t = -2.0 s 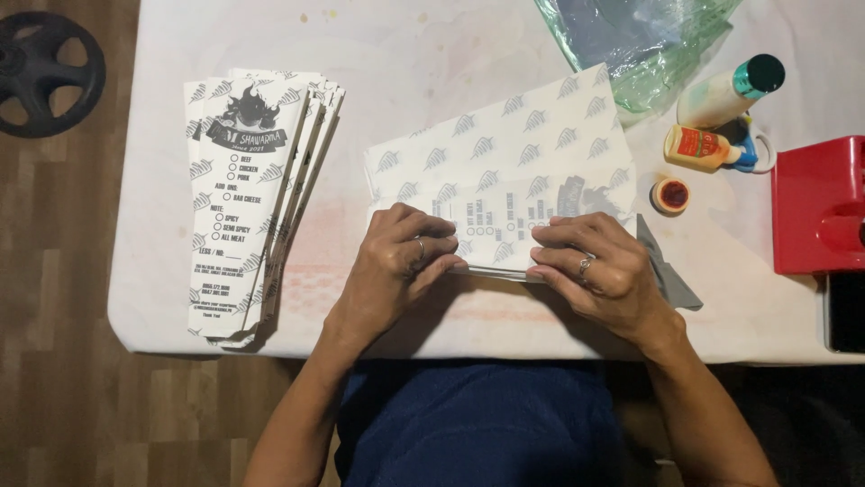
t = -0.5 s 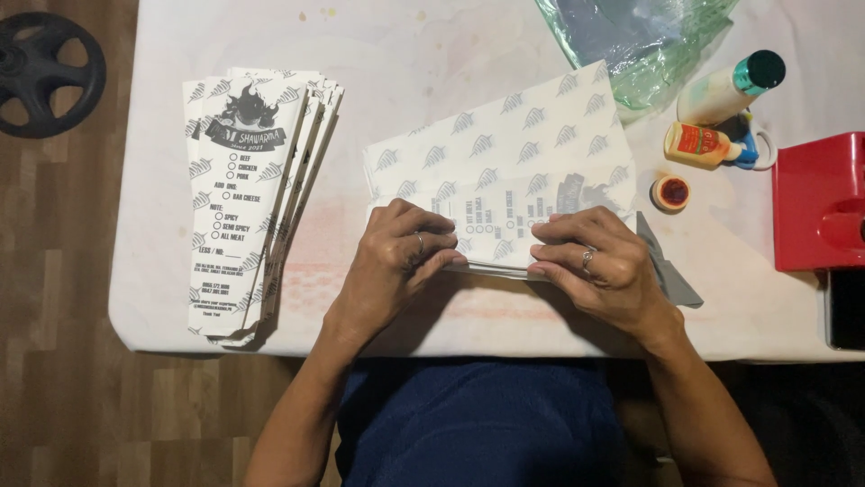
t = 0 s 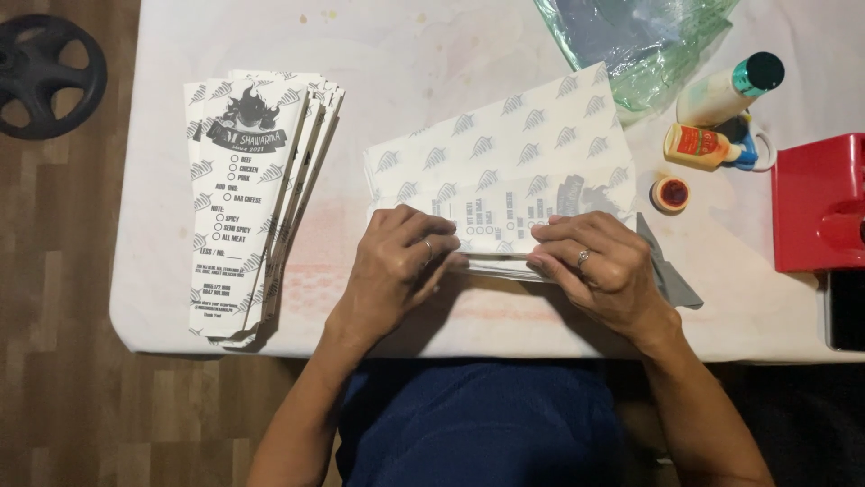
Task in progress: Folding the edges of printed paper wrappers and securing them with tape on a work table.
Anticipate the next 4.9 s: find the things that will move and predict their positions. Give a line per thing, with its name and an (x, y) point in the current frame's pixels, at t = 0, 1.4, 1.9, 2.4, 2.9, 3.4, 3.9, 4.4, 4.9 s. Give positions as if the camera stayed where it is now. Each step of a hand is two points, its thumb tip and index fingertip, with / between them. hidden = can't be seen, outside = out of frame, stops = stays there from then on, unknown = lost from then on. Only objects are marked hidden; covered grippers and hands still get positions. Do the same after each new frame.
left hand: (461, 254)/(455, 247) (427, 255)/(427, 248) (412, 249)/(412, 249) (398, 247)/(395, 246) (402, 238)/(385, 244) (403, 234)/(385, 243) (412, 254)/(426, 253) (457, 280)/(461, 245) (480, 321)/(487, 254)
right hand: (530, 252)/(538, 257) (493, 257)/(491, 258) (467, 256)/(473, 261) (468, 251)/(478, 258) (472, 245)/(473, 241) (475, 246)/(471, 236) (475, 244)/(476, 237) (523, 249)/(523, 248) (521, 251)/(523, 243)

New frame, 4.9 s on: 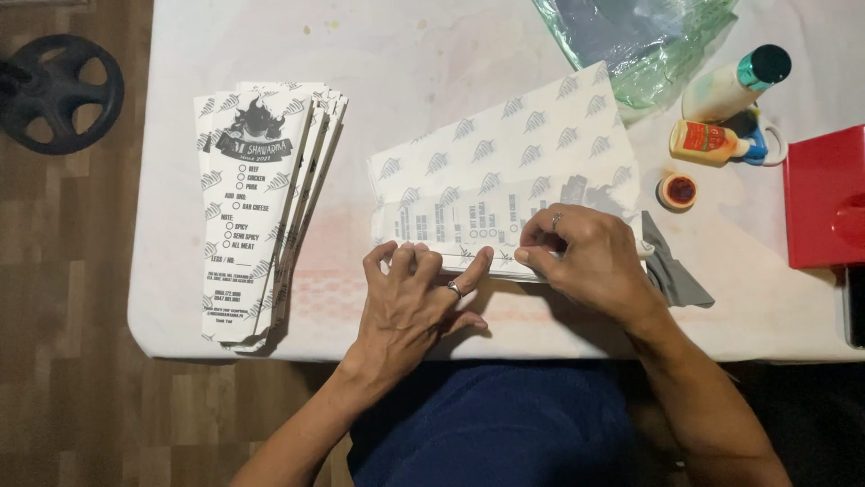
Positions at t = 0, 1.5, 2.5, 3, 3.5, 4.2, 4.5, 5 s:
small round orange cap: (677, 192) (677, 192) (601, 275) (602, 263) (538, 257) (450, 250) (423, 248) (382, 244)
left hand: (484, 323)/(490, 255) (494, 327)/(516, 253) (492, 323)/(516, 251) (488, 322)/(511, 251) (484, 300)/(465, 234) (477, 276)/(462, 237) (526, 277)/(515, 256) (390, 236)/(377, 219)
right hand: (524, 252)/(526, 243) (607, 253)/(625, 249) (598, 293)/(589, 262) (605, 280)/(593, 251) (458, 265)/(451, 232) (498, 276)/(506, 253) (518, 272)/(519, 263) (517, 270)/(513, 255)

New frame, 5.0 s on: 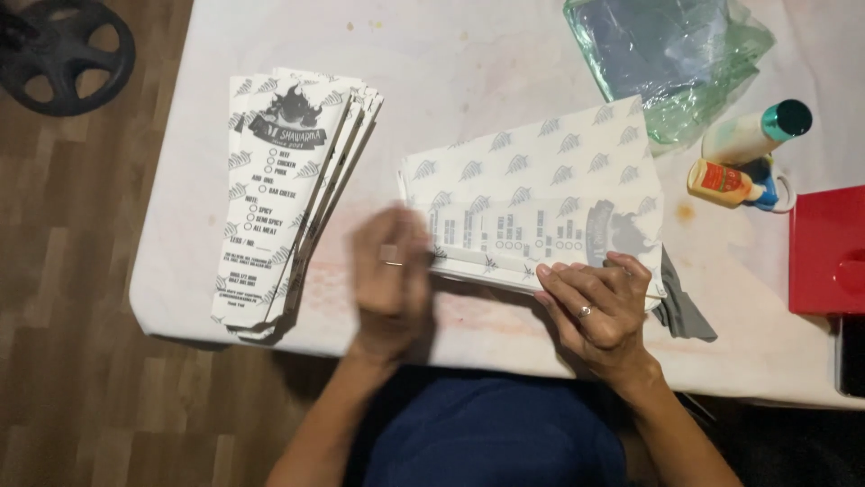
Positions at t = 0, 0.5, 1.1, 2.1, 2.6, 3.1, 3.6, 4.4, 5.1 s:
small round orange cap: (407, 246) (369, 239) stops
printed paper wrapper: (535, 200) (538, 201) (536, 203) (535, 207) (537, 223) (536, 222) (537, 223) (542, 228) (545, 233)
left hand: (423, 238)/(413, 220) (378, 238)/(354, 216) (502, 303)/(514, 290) (535, 298)/(520, 254) (533, 296)/(521, 253) (484, 264)/(488, 251) (462, 236)/(466, 233) (461, 234)/(473, 232) (474, 234)/(492, 238)
right hand: (539, 286)/(539, 271) (535, 296)/(537, 275) (541, 273)/(544, 275) (534, 113)/(537, 120) (534, 247)/(538, 247) (525, 252)/(528, 254) (551, 260)/(550, 261) (610, 274)/(610, 269) (624, 289)/(629, 283)

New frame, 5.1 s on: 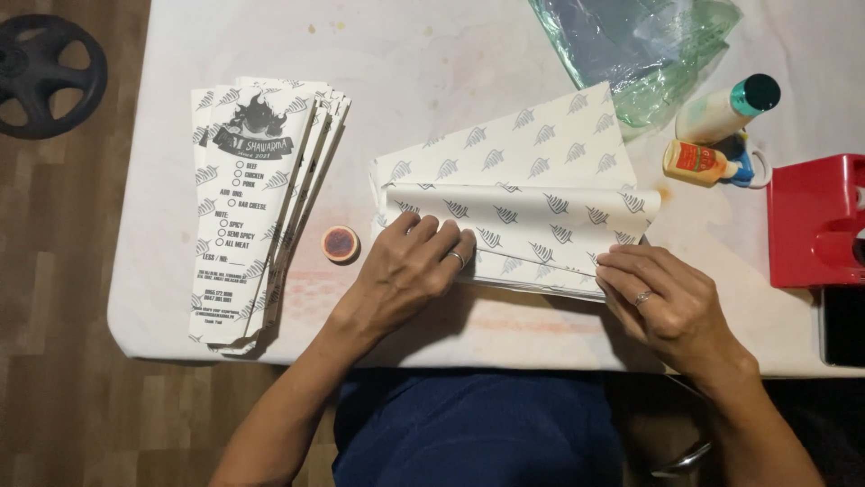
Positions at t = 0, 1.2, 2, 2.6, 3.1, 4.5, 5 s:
small round orange cap: (339, 243) (339, 243) hidden hidden hidden (681, 198) (677, 202)
printed paper wrapper: (516, 226) (498, 232) (470, 224) (481, 225) (512, 237) (517, 227) (500, 194)
left hand: (445, 232)/(464, 234) (529, 311)/(512, 244) (500, 289)/(507, 263) (502, 288)/(511, 251) (513, 295)/(514, 262) (480, 247)/(491, 252) (458, 206)/(477, 186)
right hand: (598, 276)/(602, 269) (580, 277)/(568, 266) (489, 237)/(456, 214) (493, 202)/(474, 198) (405, 204)/(392, 203) (669, 205)/(677, 181) (666, 210)/(677, 183)

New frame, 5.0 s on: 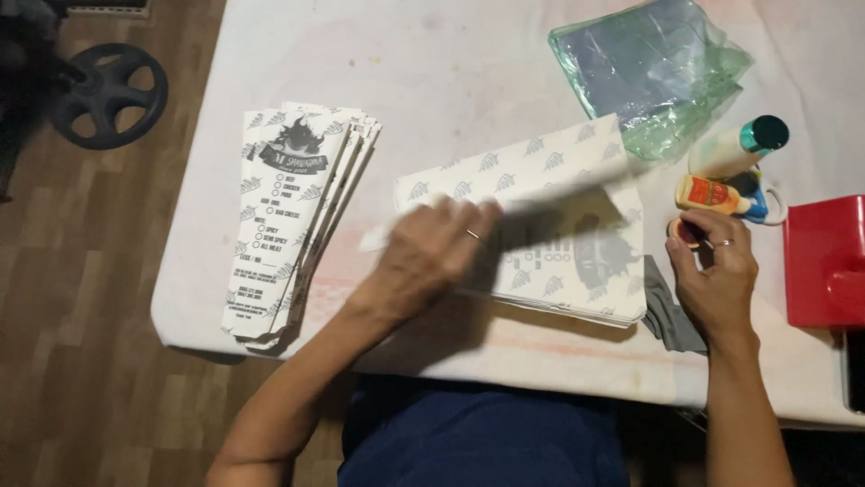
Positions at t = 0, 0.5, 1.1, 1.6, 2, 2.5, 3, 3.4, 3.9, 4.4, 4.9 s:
printed paper wrapper: (511, 210) (275, 214) stops
printed paper wrapper: (541, 243) (541, 243) (541, 243) (541, 243) (523, 212) stops
left hand: (473, 221)/(492, 203) (310, 243)/(260, 232) (305, 282)/(268, 225) (445, 274)/(440, 249) (475, 279)/(474, 264) (475, 280)/(470, 267) (473, 281)/(468, 267) (475, 282)/(469, 267) (479, 278)/(471, 269) (475, 276)/(469, 270) (473, 274)/(469, 270)
right hand: (677, 239)/(687, 213) (675, 238)/(687, 213) (565, 294)/(565, 276) (543, 291)/(546, 286) (542, 291)/(544, 285) (542, 293)/(543, 286) (543, 292)/(542, 287) (541, 294)/(542, 286) (547, 283)/(544, 282) stops

